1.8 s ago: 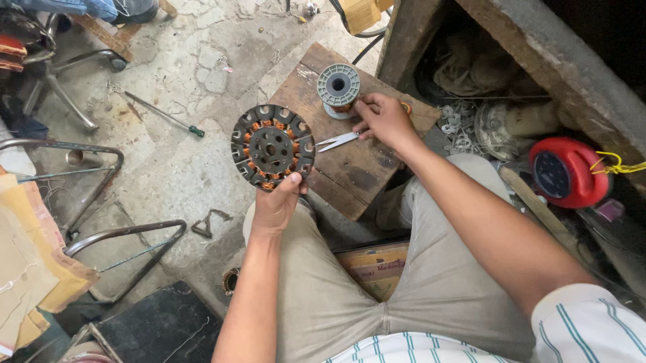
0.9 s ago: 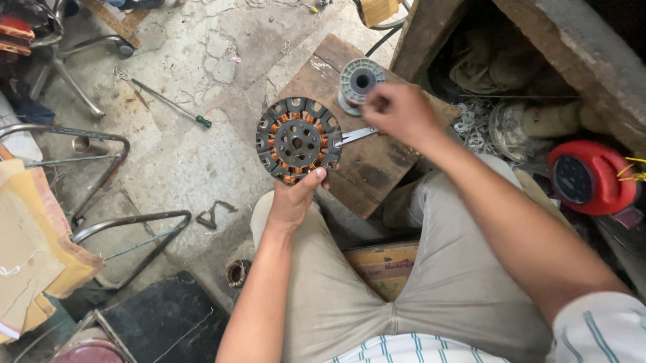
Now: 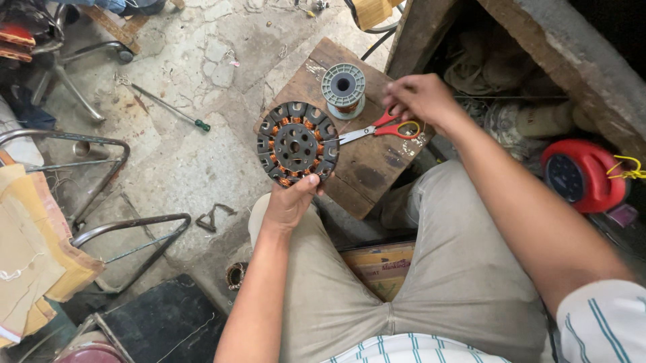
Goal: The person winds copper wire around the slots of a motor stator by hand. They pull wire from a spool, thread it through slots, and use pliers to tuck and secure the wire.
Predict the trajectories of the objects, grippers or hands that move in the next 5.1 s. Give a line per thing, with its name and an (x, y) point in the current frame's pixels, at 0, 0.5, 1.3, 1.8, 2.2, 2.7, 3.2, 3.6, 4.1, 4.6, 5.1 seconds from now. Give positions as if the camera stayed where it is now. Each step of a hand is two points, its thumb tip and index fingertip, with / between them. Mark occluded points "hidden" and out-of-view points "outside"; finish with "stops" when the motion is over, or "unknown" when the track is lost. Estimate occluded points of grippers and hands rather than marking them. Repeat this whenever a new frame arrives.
round motor stator with copper coils: (297, 145) (301, 144) (296, 143) (297, 140) (298, 144) (316, 149) (317, 151) (306, 144) (320, 146) stops
thin copper wire strand: (385, 101) (356, 106) (392, 92) hidden hidden hidden (345, 171) (347, 171) (351, 177) (342, 183) (341, 183)
left hand: (313, 178)/(313, 156) (319, 178)/(318, 161) (315, 173)/(316, 157) (317, 171)/(314, 156) (317, 172)/(315, 159) (335, 179)/(330, 163) (338, 180)/(334, 167) (328, 172)/(325, 159) (333, 179)/(333, 161) (319, 164)/(330, 160) (320, 163)/(324, 153)
right hand: (390, 88)/(387, 93) (363, 101)/(359, 108) (397, 90)/(394, 91) (351, 21)/(357, 25) (395, 67)/(387, 74) (495, 120)/(508, 102) (350, 174)/(355, 162) (353, 174)/(357, 170) (352, 178)/(347, 175) (342, 190)/(346, 200) (347, 186)/(340, 190)

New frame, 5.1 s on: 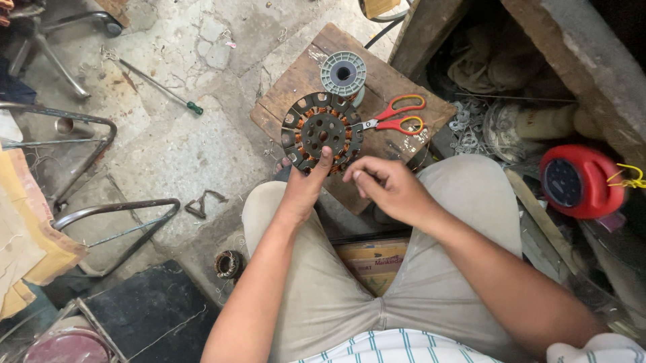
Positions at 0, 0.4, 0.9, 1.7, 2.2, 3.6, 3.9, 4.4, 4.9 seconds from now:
thin copper wire strand: (348, 173) (362, 149) (353, 164) (348, 177) (360, 159) (357, 175) (348, 170) (371, 148) (375, 143)
left hand: (327, 152)/(330, 142) (344, 166)/(338, 149) (336, 163)/(332, 143) (341, 158)/(337, 144) (347, 164)/(343, 149) (342, 162)/(341, 145) (337, 157)/(336, 144) (354, 167)/(349, 153) (351, 168)/(344, 152)
right hand: (355, 176)/(347, 181) (380, 144)/(363, 150) (360, 171)/(357, 178) (352, 186)/(355, 184) (366, 158)/(356, 169) (354, 181)/(357, 188) (353, 178)/(350, 180) (388, 141)/(372, 158) (385, 138)/(377, 156)

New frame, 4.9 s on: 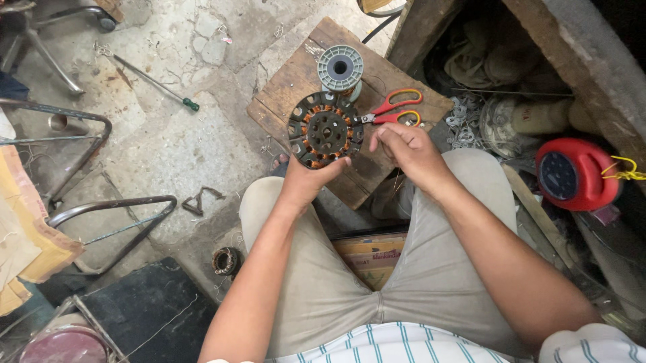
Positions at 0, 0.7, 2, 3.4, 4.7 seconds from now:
round motor stator with copper coils: (325, 131) (314, 127) (327, 130) (261, 117) (317, 128)
thin copper wire strand: (370, 137) (352, 162) (352, 164) (397, 126) (350, 155)
left hand: (347, 162)/(340, 146) (334, 155)/(328, 134) (346, 158)/(343, 148) (291, 138)/(278, 120) (336, 156)/(335, 138)
right hand: (381, 132)/(373, 150) (358, 170)/(361, 173) (353, 170)/(346, 180) (402, 133)/(397, 115) (356, 157)/(347, 173)

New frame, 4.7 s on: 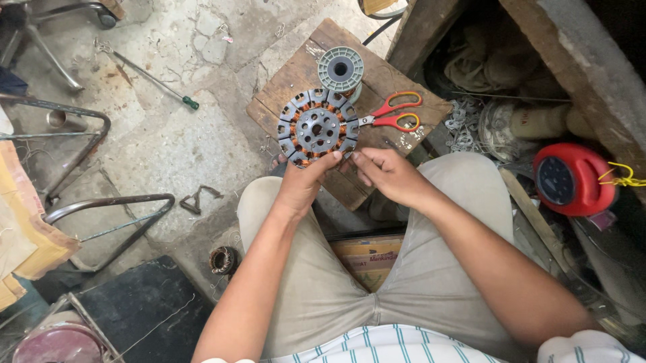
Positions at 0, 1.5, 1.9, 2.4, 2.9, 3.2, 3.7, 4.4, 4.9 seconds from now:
thin copper wire strand: (350, 155) (354, 153) (355, 152) (355, 152) (350, 176) (343, 174) (363, 148) (354, 154) (354, 159)
left hand: (336, 156)/(336, 138) (340, 154)/(334, 140) (341, 156)/(334, 139) (341, 156)/(336, 142) (345, 160)/(344, 142) (341, 155)/(341, 142) (350, 164)/(346, 145) (341, 156)/(336, 140) (341, 159)/(341, 140)
right hand: (356, 157)/(347, 173) (363, 153)/(360, 158) (360, 154)/(358, 164) (360, 156)/(359, 169) (351, 181)/(349, 180) (349, 183)/(349, 184) (371, 144)/(361, 164) (360, 157)/(361, 171) (358, 162)/(353, 171)

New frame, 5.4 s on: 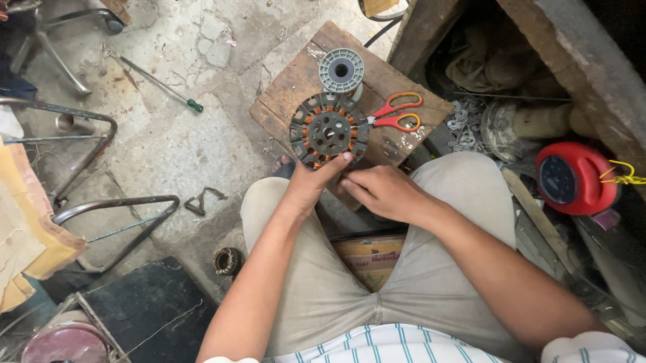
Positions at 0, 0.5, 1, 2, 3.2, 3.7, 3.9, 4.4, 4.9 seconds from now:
round motor stator with copper coils: (329, 132) (333, 132) (320, 129) (331, 129) (327, 131) (315, 126) (318, 127) (336, 134) (314, 128)
thin copper wire strand: (341, 178) (357, 157) (355, 150) (353, 174) (363, 143) (354, 157) (356, 155) (355, 173) (345, 169)
left hand: (345, 159)/(345, 149) (348, 157)/(345, 143) (342, 156)/(337, 142) (345, 161)/(346, 142) (348, 161)/(344, 144) (336, 152)/(331, 133) (338, 154)/(334, 134) (348, 161)/(347, 138) (336, 149)/(332, 135)
right hand: (347, 189)/(348, 190) (360, 160)/(355, 176) (366, 154)/(364, 158) (356, 175)/(355, 182) (375, 141)/(374, 147) (363, 161)/(361, 164) (364, 161)/(364, 164) (354, 176)/(353, 172) (351, 178)/(347, 174)

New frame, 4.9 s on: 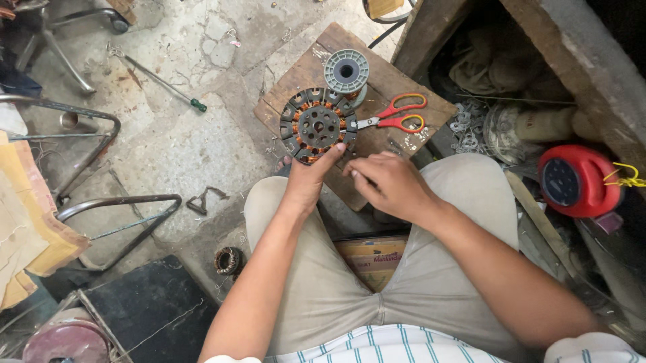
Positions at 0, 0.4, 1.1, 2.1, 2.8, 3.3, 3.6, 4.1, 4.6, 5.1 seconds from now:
round motor stator with copper coils: (318, 127) (331, 129) (326, 128) (321, 125) (329, 129) (327, 129) (325, 128) (333, 129) (320, 126) (328, 128)
thin copper wire strand: (349, 168) (365, 143) (361, 148) (352, 165) (361, 149) (361, 147) (360, 150) (359, 166) (345, 172) (350, 170)
left hand: (340, 148)/(336, 135) (352, 157)/(345, 139) (346, 156)/(340, 137) (342, 148)/(339, 137) (351, 161)/(346, 140) (349, 160)/(342, 136) (348, 160)/(341, 136) (347, 160)/(346, 135) (339, 151)/(336, 136) (341, 151)/(340, 135)
right hand: (355, 177)/(351, 173) (372, 145)/(374, 141) (368, 149)/(372, 151) (358, 172)/(355, 166) (368, 149)/(377, 146) (369, 148)/(382, 150) (366, 152)/(381, 156) (361, 169)/(361, 171) (351, 181)/(354, 177) (354, 182)/(355, 178)

